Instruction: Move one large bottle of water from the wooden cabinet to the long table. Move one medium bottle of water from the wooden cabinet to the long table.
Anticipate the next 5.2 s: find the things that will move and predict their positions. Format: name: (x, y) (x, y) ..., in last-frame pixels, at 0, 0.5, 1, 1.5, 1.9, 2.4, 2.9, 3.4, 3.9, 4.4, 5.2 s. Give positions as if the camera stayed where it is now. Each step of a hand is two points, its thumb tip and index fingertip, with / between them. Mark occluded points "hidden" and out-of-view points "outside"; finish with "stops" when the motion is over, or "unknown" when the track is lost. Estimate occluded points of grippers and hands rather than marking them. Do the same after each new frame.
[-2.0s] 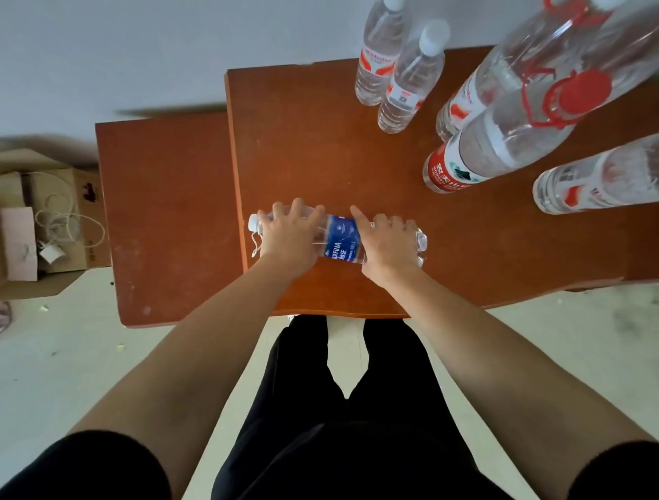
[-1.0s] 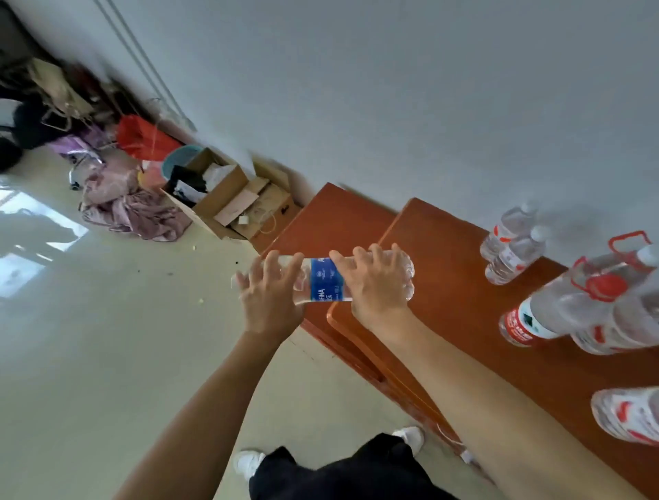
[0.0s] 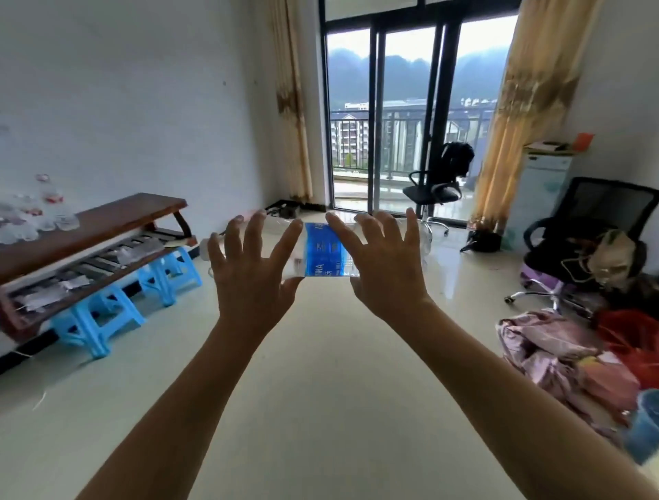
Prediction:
blue-label water bottle: (321, 249) (242, 167) (131, 162) (117, 154) (76, 152) (22, 156) (29, 174) (25, 196) (11, 189) (15, 191) hidden
left hand: (303, 271)/(290, 216) (229, 197)/(216, 153) (125, 190)/(107, 157) (112, 175)/(101, 148) (72, 172)/(57, 151) (19, 176)/(3, 154) (12, 177)/outside outside (5, 184)/(3, 183) (5, 189)/outside outside
right hand: (357, 272)/(339, 212) (267, 191)/(250, 148) (163, 186)/(136, 151) (139, 180)/(125, 151) (94, 176)/(76, 148) (48, 177)/(30, 156) (52, 197)/(38, 182) (42, 219)/(35, 208) (19, 219)/(29, 211) (39, 224)/(43, 220) outside

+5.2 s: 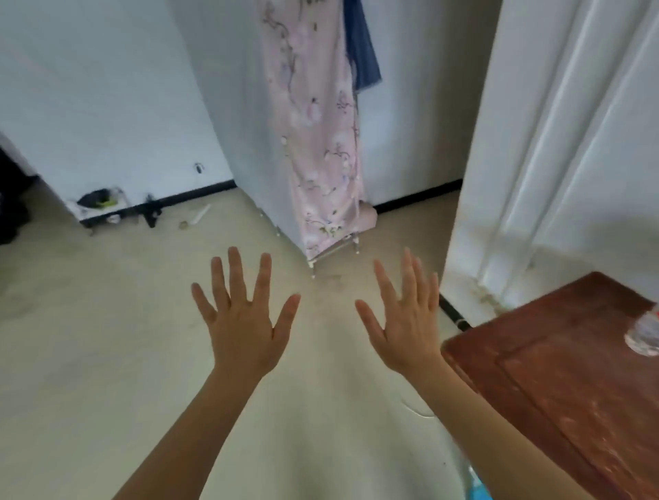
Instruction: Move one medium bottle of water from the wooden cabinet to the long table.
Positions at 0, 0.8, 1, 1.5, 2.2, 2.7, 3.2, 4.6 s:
left hand: (290, 295)/(263, 258) outside outside outside outside outside outside outside
right hand: (361, 300)/(376, 265) outside outside outside outside outside outside outside

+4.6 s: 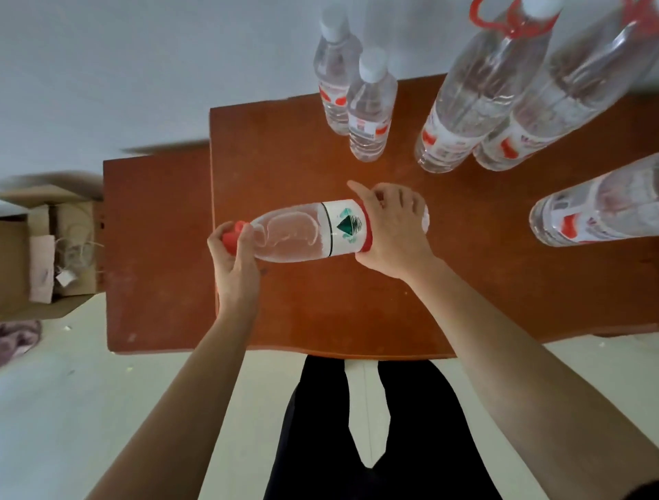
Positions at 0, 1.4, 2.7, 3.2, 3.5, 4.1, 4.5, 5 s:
red-capped water bottle with red and white label: (327, 230) (350, 311) hidden hidden hidden hidden hidden hidden
left hand: (247, 223)/(236, 221) (354, 340)/(324, 304) unknown
right hand: (354, 248)/(358, 186) (390, 332)/(364, 284) unknown

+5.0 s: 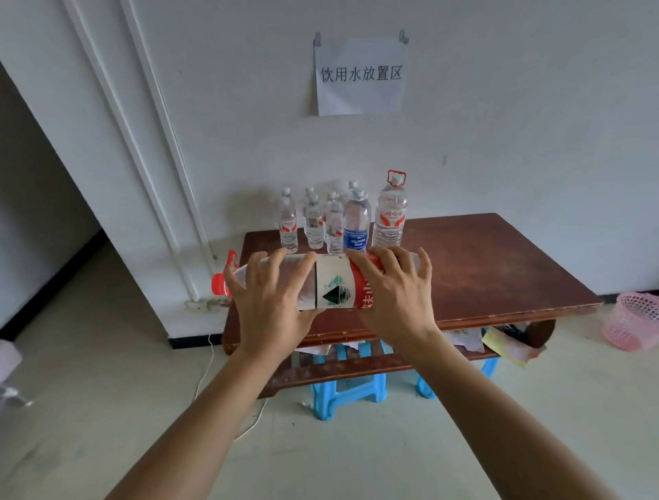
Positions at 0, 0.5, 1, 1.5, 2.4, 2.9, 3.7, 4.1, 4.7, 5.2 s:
red-capped water bottle with red and white label: (324, 281) (315, 286) (301, 288) (298, 283) (296, 241) (302, 221) (297, 226) (297, 226) hidden hidden
left hand: (325, 304)/(303, 253) (313, 303)/(305, 270) (299, 297)/(292, 275) (295, 290)/(275, 265) (296, 217)/(281, 211) (313, 215)/(301, 198) (301, 296)/(300, 291) (354, 289)/(360, 281) unknown
right hand: (353, 306)/(357, 249) (333, 304)/(332, 269) (315, 300)/(313, 273) (307, 296)/(317, 272) (303, 272)/(315, 241) (303, 308)/(307, 289) (328, 325)/(345, 317) (376, 348)/(405, 347) unknown

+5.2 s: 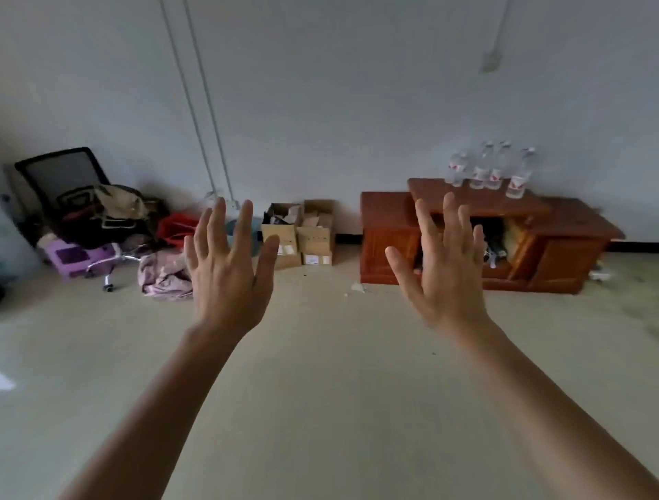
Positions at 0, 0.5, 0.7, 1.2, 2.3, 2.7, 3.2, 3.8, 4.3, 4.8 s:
white-capped water bottle with red handle: (520, 174) (520, 174) (520, 174) (520, 174) (520, 174) (520, 174) (535, 176) (526, 197) (525, 201) (544, 209)
left hand: (272, 239)/(250, 207) (521, 206)/(513, 186) (552, 173)/(544, 156) (558, 153)/(550, 142) (587, 140)/(581, 135) (571, 158)/(572, 156) (530, 163)/(520, 165) (522, 201)/(509, 189) (524, 205)/(516, 197) (545, 213)/(534, 205)
right hand: (396, 250)/(426, 202) (592, 236)/(629, 220) (611, 190)/(647, 172) (602, 167)/(624, 152) (606, 151)/(618, 142) (577, 175)/(586, 168) (540, 190)/(537, 182) (537, 203)/(531, 196) (537, 206)/(531, 195) (558, 212)/(546, 203)

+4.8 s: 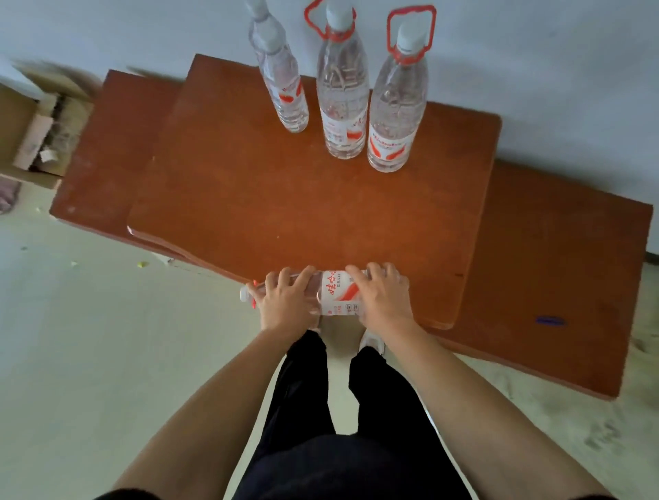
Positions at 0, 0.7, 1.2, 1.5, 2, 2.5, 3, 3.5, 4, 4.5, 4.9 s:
white-capped water bottle with red handle: (327, 293) outside outside outside hidden hidden hidden hidden outside outside outside
left hand: (319, 309)/(313, 268) outside unknown
right hand: (361, 308)/(351, 270) outside unknown

